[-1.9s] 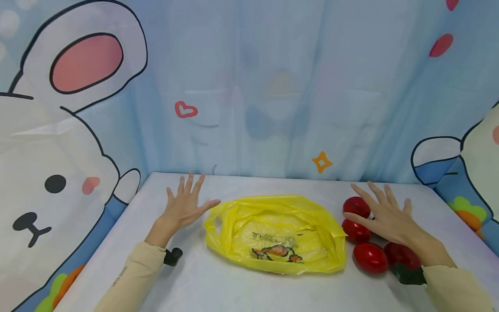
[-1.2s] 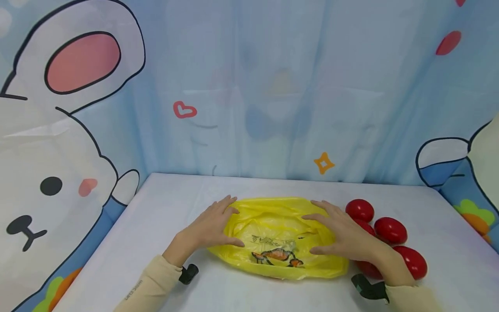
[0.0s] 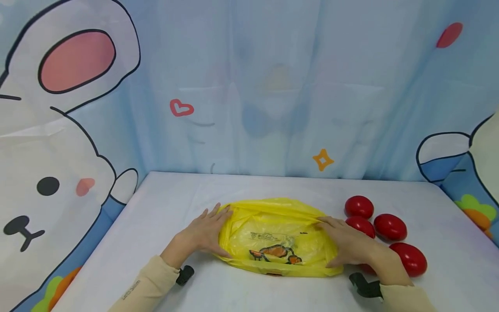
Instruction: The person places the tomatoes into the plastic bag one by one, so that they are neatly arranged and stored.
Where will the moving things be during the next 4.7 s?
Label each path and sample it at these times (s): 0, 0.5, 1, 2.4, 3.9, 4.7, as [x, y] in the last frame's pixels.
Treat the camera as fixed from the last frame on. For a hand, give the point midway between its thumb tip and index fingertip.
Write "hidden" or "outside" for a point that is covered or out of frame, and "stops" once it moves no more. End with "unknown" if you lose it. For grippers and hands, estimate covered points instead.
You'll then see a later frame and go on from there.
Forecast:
right hand: [330, 244] [325, 237] [331, 238] [334, 238] [375, 252] [372, 257]

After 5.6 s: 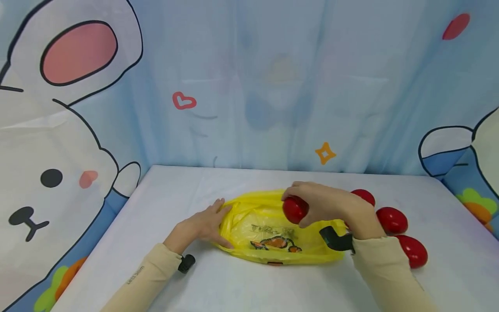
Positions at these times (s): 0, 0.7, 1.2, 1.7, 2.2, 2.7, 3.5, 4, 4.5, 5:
red tomato: [297, 209] [248, 224] stops
red tomato: [361, 220] [361, 220] [361, 220] [361, 220] [359, 220] [357, 221] [355, 206] [283, 209] [273, 208] [272, 212]
right hand: [302, 215] [259, 228] [260, 228] [288, 201] [362, 218] [362, 225] [357, 210] [291, 213] [281, 212] [280, 215]

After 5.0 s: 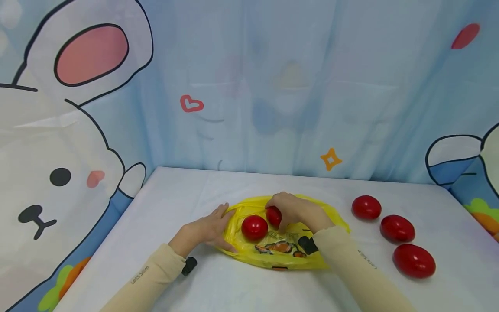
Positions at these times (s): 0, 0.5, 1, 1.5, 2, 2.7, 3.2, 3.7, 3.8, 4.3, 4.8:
red tomato: [366, 207] [366, 207] [366, 207] [365, 208] [365, 208] [362, 207] [348, 186] [281, 220] [278, 228] [277, 244] [279, 244]
right hand: [285, 219] [285, 221] [286, 219] [322, 200] [370, 207] [368, 209] [352, 190] [288, 223] [285, 232] [284, 249] [285, 247]

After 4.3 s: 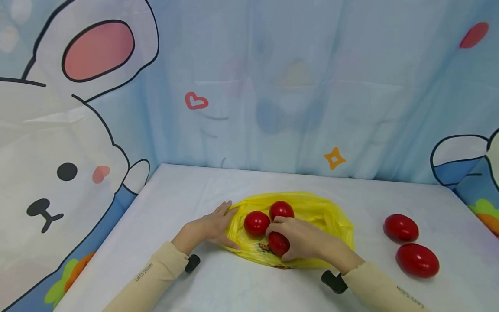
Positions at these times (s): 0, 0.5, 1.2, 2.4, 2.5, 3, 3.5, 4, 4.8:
red tomato: [417, 260] [417, 260] [417, 260] [417, 261] [417, 262] [388, 224] [308, 214] stops
right hand: [287, 247] [288, 244] [400, 234] [415, 260] [415, 261] [386, 228] [316, 218] [312, 220] [311, 219]

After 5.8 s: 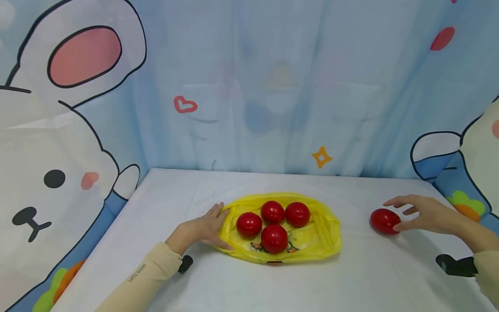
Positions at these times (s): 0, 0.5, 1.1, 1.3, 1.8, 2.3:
red tomato: [385, 221] [384, 220] [382, 220] [375, 214] [314, 207] [300, 239]
right hand: [398, 215] [389, 220] [388, 221] [380, 215] [318, 211] [305, 242]

